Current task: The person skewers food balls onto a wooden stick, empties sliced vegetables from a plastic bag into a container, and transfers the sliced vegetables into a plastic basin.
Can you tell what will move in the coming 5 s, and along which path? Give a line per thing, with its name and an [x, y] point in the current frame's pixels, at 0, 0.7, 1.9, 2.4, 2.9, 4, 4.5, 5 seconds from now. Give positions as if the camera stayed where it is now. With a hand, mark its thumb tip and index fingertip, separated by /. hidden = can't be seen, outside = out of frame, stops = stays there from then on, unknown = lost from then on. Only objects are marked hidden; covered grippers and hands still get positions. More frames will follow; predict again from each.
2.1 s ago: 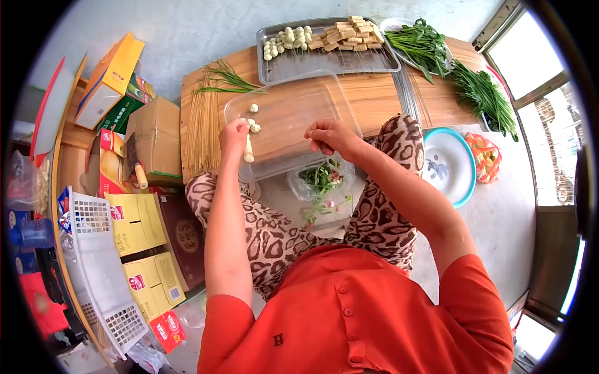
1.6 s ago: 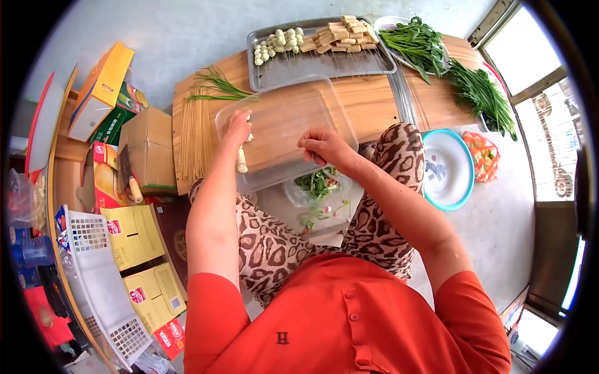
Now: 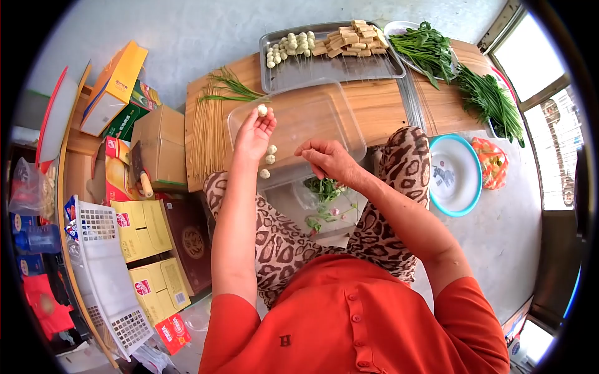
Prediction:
thin skewer: [288, 157] hidden [288, 135] [306, 134] [307, 138] [295, 145] stops
pale food ball: [262, 110] [265, 109] [271, 111] [297, 118] [300, 122] [291, 138] stops
pale food ball: [271, 149] [271, 149] [271, 149] hidden hidden [266, 112] stops
left hand: [255, 110]/[262, 108] [255, 108]/[264, 104] [263, 109]/[268, 103] [286, 114]/[291, 110] [275, 147]/[270, 143] [259, 110]/[265, 111] stops

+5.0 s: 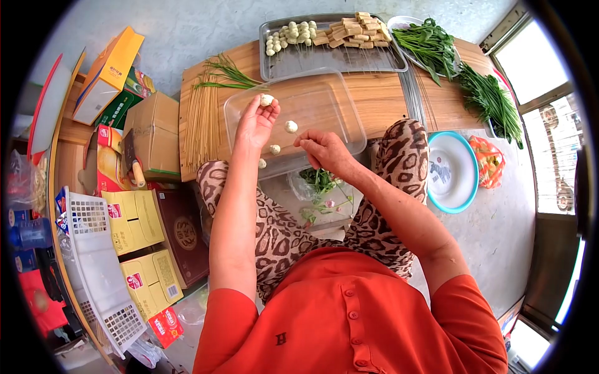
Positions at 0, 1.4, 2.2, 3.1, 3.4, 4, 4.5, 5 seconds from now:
thin skewer: [296, 135] hidden [305, 125] [295, 137] stops
pale food ball: [291, 126] hidden [300, 115] [289, 129] stops
pale food ball: [266, 99] [275, 100] [294, 107] [281, 121] stops
pale food ball: [275, 149] [275, 149] hidden [261, 103] [263, 102] [263, 103] [265, 102] [271, 103]
left hand: [258, 96]/[263, 97] [266, 96]/[271, 97] [278, 149]/[274, 143] [253, 100]/[260, 100] [255, 100]/[262, 100] [257, 100]/[263, 100] [259, 100]/[265, 100] [264, 101]/[273, 101]

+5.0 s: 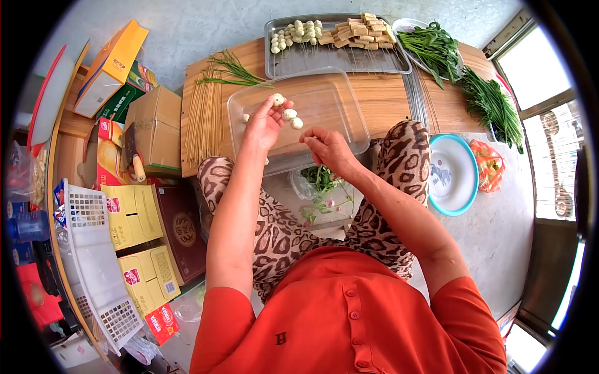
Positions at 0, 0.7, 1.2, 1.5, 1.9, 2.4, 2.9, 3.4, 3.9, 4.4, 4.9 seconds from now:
thin skewer: [301, 132] [301, 127] [293, 132] [292, 131] [302, 132] [307, 133] [310, 134] [304, 144] [301, 145] stops
pale food ball: [297, 123] [295, 117] [285, 119] [283, 117] [295, 124] [302, 124] [305, 127] [299, 138] [295, 140] stops
pale food ball: [290, 115] [288, 107] [277, 110] [276, 109] [288, 115] [296, 116] [299, 119] [291, 129] [287, 132] stops
pale food ball: [278, 99] [282, 98] [273, 101] [271, 100] [284, 105] [290, 108] [293, 110] [284, 121] [278, 124] stops
pale food ball: [265, 160] [265, 160] [265, 160] [265, 160] [265, 160] [265, 160] [273, 137] [252, 105] [255, 102] stops
left hand: [269, 97]/[278, 98] [274, 96]/[284, 95] [266, 96]/[280, 93] [266, 96]/[276, 94] [278, 100]/[291, 101] [258, 119]/[252, 121] [276, 143]/[270, 137] [245, 102]/[251, 102] [247, 99]/[255, 100] stops
right hand: [308, 139]/[304, 142] [306, 135]/[303, 138] [300, 147]/[299, 150] [301, 143]/[298, 148] [300, 136]/[297, 141] [308, 135]/[304, 142] [311, 139]/[308, 145] [308, 149]/[307, 157] [305, 151]/[302, 159] stops

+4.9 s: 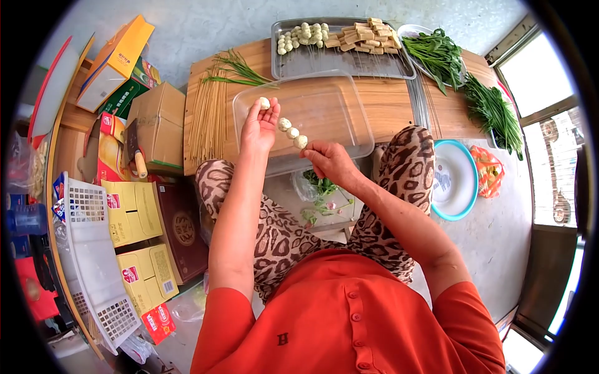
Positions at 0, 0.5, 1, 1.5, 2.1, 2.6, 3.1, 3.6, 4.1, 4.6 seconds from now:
thin skewer: [305, 147] [305, 145] [304, 146] [307, 137] [287, 143] [290, 127] [296, 60] [289, 51] hidden hidden
pale food ball: [300, 141] [299, 138] [300, 137] [300, 129] [275, 128] [275, 112] [286, 49] [285, 39] hidden hidden
pale food ball: [292, 133] [292, 129] [292, 128] [294, 120] [269, 120] [269, 105] [282, 44] [281, 36] hidden hidden
pale food ball: [285, 124] [284, 120] [285, 119] [288, 111] [261, 113] [261, 99] [279, 40] [278, 33] hidden hidden
pale food ball: [264, 103] [268, 101] [272, 102] [282, 100] [253, 104] [252, 90] [274, 36] [275, 30] hidden hidden
left hand: [258, 100]/[262, 101] [263, 100]/[268, 101] [267, 100]/[273, 101] [269, 102]/[287, 102] [249, 104]/[258, 102] [253, 100]/[249, 98] [255, 97]/[260, 91] [259, 92]/[266, 87] [275, 104]/[278, 100] [261, 106]/[268, 103]
right hand: [308, 152]/[305, 158] [306, 150]/[305, 156] [305, 149]/[304, 155] [306, 142]/[303, 147] [301, 157]/[300, 156] [311, 156]/[306, 152] [303, 77]/[302, 77] [312, 60]/[315, 55] [446, 135]/[445, 131] [446, 179]/[443, 178]

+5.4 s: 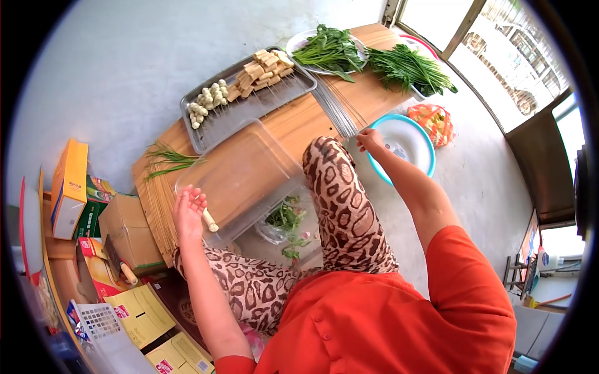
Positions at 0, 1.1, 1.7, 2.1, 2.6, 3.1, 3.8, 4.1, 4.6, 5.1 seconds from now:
thin skewer: [352, 134] hidden [230, 223] [249, 200] [255, 192] [256, 197] [255, 197] [247, 208] [253, 213] [254, 212]
pale food ball: [213, 227] [213, 227] [213, 227] [213, 227] [213, 227] [209, 216] [204, 197] [201, 186] [204, 183] [207, 182]
beige cylindrical food piece: [208, 218] [208, 218] [208, 218] [208, 218] [208, 218] [213, 212] [223, 201] [221, 211] stops
left hand: [185, 192]/[191, 187] [196, 186]/[203, 180] [212, 189]/[216, 184] [236, 198]/[241, 200] [197, 204]/[198, 206] [216, 225]/[218, 225] [224, 205]/[223, 204] [195, 187]/[197, 186] [197, 184]/[201, 182] [199, 183]/[204, 181]
right hand: [357, 136]/[358, 139] [288, 167]/[289, 170] [242, 216]/[246, 217] [242, 180]/[242, 184] [244, 175]/[241, 182] [246, 182]/[245, 190] [247, 192]/[245, 199] [243, 200]/[241, 208] [241, 205]/[239, 212] [239, 205]/[238, 212]

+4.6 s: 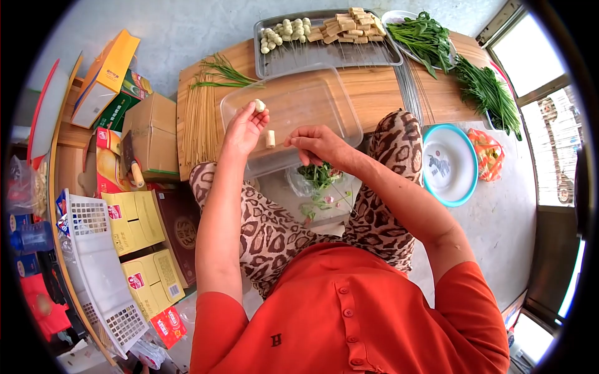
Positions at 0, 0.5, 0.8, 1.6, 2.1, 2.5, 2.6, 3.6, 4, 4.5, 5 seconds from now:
pale food ball: [258, 106] [262, 106] [263, 106] [267, 108] [270, 107] [269, 105] [274, 107] [290, 121] [283, 132] stops
left hand: [253, 103]/[257, 103] [255, 103]/[260, 103] [255, 103]/[261, 103] [261, 106]/[266, 105] [264, 105]/[269, 105] [264, 104]/[269, 103] [269, 107]/[273, 105] [257, 130]/[255, 127] [244, 100]/[248, 100] [244, 99]/[249, 98] [248, 100]/[254, 100]

